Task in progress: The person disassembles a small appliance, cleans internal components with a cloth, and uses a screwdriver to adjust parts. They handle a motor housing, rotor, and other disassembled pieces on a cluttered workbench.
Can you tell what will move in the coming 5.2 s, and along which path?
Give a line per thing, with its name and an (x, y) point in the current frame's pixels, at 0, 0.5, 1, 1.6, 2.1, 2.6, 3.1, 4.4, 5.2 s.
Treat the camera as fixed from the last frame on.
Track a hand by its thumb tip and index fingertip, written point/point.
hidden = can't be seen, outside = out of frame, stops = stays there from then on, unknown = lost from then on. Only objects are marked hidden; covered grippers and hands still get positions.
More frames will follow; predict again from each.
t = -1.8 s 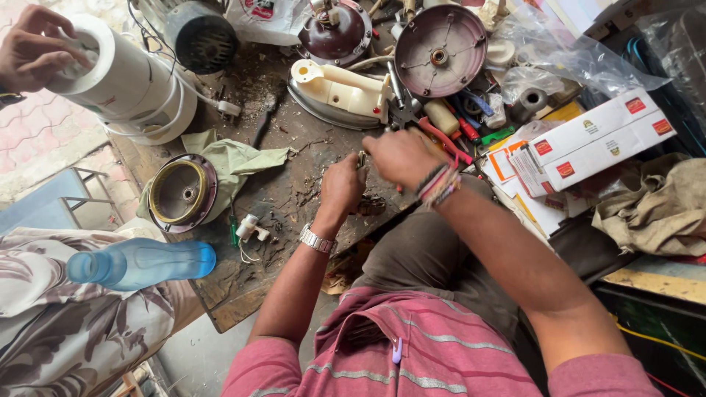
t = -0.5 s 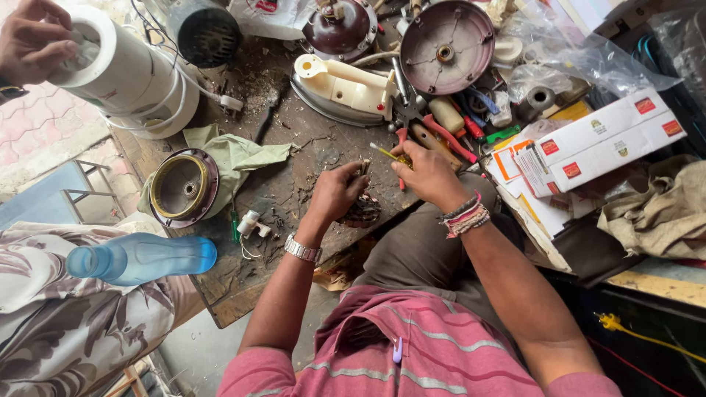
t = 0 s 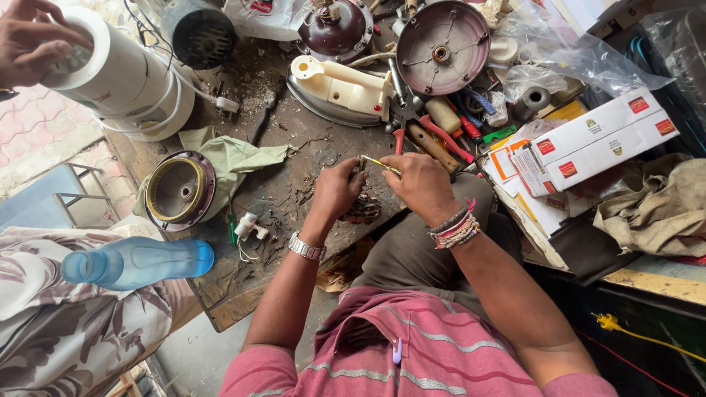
fan motor stator with shaft: (361, 205) (372, 218) (369, 209) (365, 210) (363, 215) (357, 173) (357, 164) (358, 169) (322, 142)
small yellow screwdriver: (385, 167) (406, 126) (383, 152) (367, 149) (385, 141) (397, 176) (374, 169) (402, 196) (406, 195)
left hand: (366, 173)/(360, 161) (381, 181)/(376, 175) (373, 177)/(366, 174) (373, 178)/(367, 174) (370, 182)/(364, 181) (357, 167)/(352, 155) (357, 147)/(357, 140) (381, 191)/(337, 157) (353, 141)/(285, 115)
right hand: (385, 173)/(385, 160) (399, 138)/(404, 122) (377, 161)/(381, 153) (374, 160)/(380, 153) (384, 152)/(394, 148) (388, 181)/(393, 167) (369, 176)/(371, 157) (399, 199)/(403, 186) (400, 200)/(405, 185)

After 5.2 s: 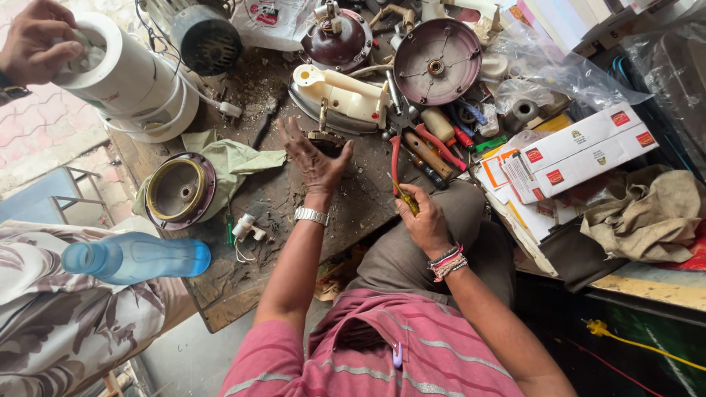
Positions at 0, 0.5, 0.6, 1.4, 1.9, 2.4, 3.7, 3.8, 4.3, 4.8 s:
fan motor stator with shaft: (324, 142) (317, 140) (309, 139) (312, 136) (310, 138) (310, 133) (290, 127) stops
small yellow screwdriver: (405, 196) (392, 190) (383, 180) (345, 164) (340, 163) (343, 165) (336, 151) (337, 152) (355, 149) (359, 151)
left hand: (353, 143)/(289, 115) (333, 148)/(315, 112) (329, 140)/(308, 109) (325, 123)/(310, 107) (322, 130)/(309, 105) (325, 121)/(312, 100) (305, 114)/(302, 99) stops
right hand: (398, 200)/(404, 186) (387, 192)/(391, 178) (379, 186)/(380, 173) (354, 173)/(352, 163) (362, 171)/(344, 162) (357, 178)/(349, 166) (333, 156)/(339, 151) (333, 154)/(339, 154) (351, 152)/(358, 151) (360, 164)/(367, 155)

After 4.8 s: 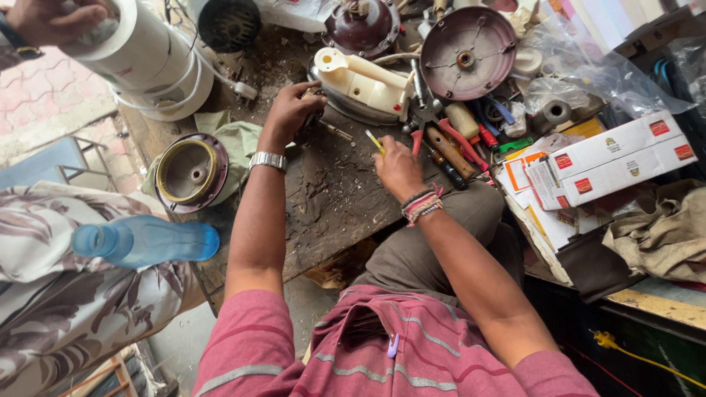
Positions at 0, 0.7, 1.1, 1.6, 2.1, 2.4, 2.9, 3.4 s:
fan motor stator with shaft: (309, 117) (309, 112) (311, 112) (310, 114) (310, 112) (309, 118) (369, 147) (356, 153)
small yellow screwdriver: (376, 143) (487, 123) (487, 120) stops
small cream oil bottle with red tip: (461, 119) (461, 119) (458, 112) (521, 95) (523, 66) (517, 88) stops
left hand: (323, 100)/(321, 82) (321, 94)/(317, 75) (321, 94)/(317, 77) (321, 96)/(317, 77) (320, 95)/(316, 77) (320, 101)/(307, 81) (349, 122)/(354, 112) (357, 178)/(343, 135)
right hand: (376, 157)/(383, 148) (486, 130)/(488, 119) (460, 127)/(473, 106) (515, 104)/(525, 75) (529, 58)/(535, 40) (423, 169)/(423, 154) (405, 195)/(406, 178) (406, 192)/(405, 179)

